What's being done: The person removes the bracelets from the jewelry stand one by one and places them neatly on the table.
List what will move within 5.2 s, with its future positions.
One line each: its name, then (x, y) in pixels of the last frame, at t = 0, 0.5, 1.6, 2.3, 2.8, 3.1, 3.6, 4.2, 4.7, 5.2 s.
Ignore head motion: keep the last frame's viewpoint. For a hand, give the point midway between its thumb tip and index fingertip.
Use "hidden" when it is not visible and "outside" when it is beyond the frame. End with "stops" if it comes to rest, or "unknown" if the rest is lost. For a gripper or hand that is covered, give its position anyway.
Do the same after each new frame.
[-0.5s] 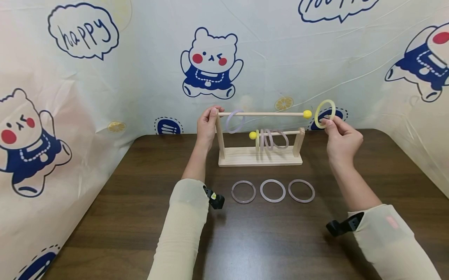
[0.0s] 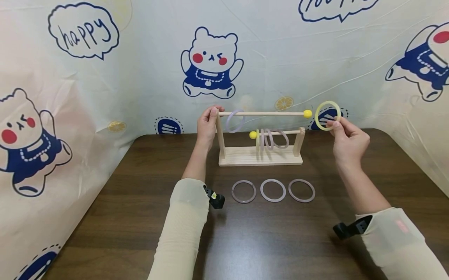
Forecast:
yellow bracelet: (328, 116) (327, 122) (328, 134) (334, 140) (334, 150) (334, 154) (333, 161) (333, 172) (333, 185) (333, 185)
right hand: (328, 117) (329, 122) (331, 134) (338, 137) (338, 146) (338, 149) (338, 156) (335, 167) (333, 177) (333, 177)

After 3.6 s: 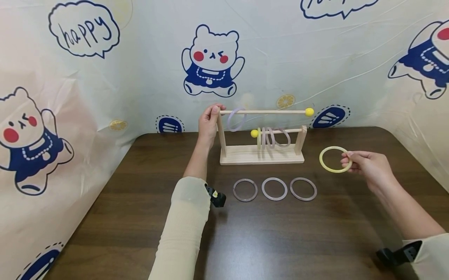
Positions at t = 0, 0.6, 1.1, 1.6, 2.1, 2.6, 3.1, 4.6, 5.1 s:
yellow bracelet: (335, 159) (335, 171) (334, 184) (335, 184) (334, 187) stops
right hand: (340, 155) (336, 165) (335, 175) (334, 176) (334, 180) (336, 186) (339, 187) (333, 178) (321, 172)

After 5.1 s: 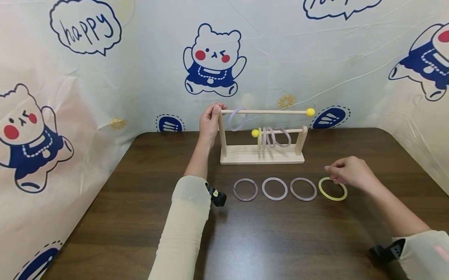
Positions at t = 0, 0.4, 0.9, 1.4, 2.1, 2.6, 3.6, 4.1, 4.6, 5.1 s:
right hand: (321, 172) (315, 169) (308, 166) (304, 165) (297, 163) (290, 160) (266, 151) (259, 147) (256, 141) (251, 137)

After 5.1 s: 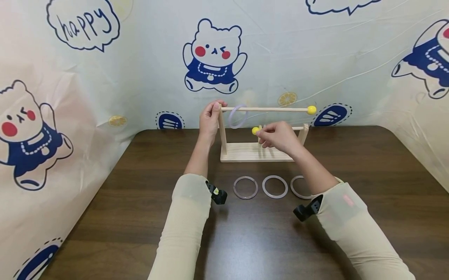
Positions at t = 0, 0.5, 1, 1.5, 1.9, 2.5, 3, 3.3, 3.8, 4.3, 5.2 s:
lavender bracelet: (238, 116) (238, 116) (238, 116) (238, 116) (238, 116) (238, 116) (241, 116) (244, 115) (246, 114) (248, 114) (256, 114)
right hand: (251, 135) (244, 132) (239, 127) (230, 119) (226, 117) (225, 120) (232, 118) (234, 117) (237, 116) (240, 117) (247, 117)

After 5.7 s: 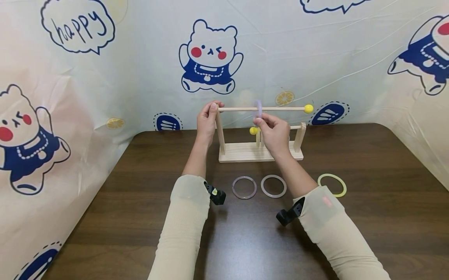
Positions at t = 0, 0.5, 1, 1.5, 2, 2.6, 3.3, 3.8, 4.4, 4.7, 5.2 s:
lavender bracelet: (260, 113) (264, 112) (270, 112) (272, 113) (275, 114) (281, 113) (286, 114) (289, 112) (295, 112) (297, 112) (300, 112)
right hand: (250, 116) (255, 116) (260, 115) (263, 117) (269, 118) (277, 117) (282, 116) (285, 114) (291, 114) (293, 114) (296, 116)

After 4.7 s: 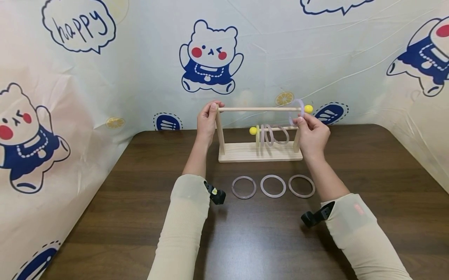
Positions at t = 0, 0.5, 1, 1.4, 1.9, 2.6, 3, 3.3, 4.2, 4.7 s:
lavender bracelet: (297, 112) (300, 113) (303, 113) (309, 111) (318, 111) (322, 114) (325, 117) (327, 122) (340, 130) (344, 134)
right hand: (293, 115) (296, 117) (300, 115) (305, 113) (313, 113) (320, 116) (324, 119) (327, 122) (345, 127) (348, 131)

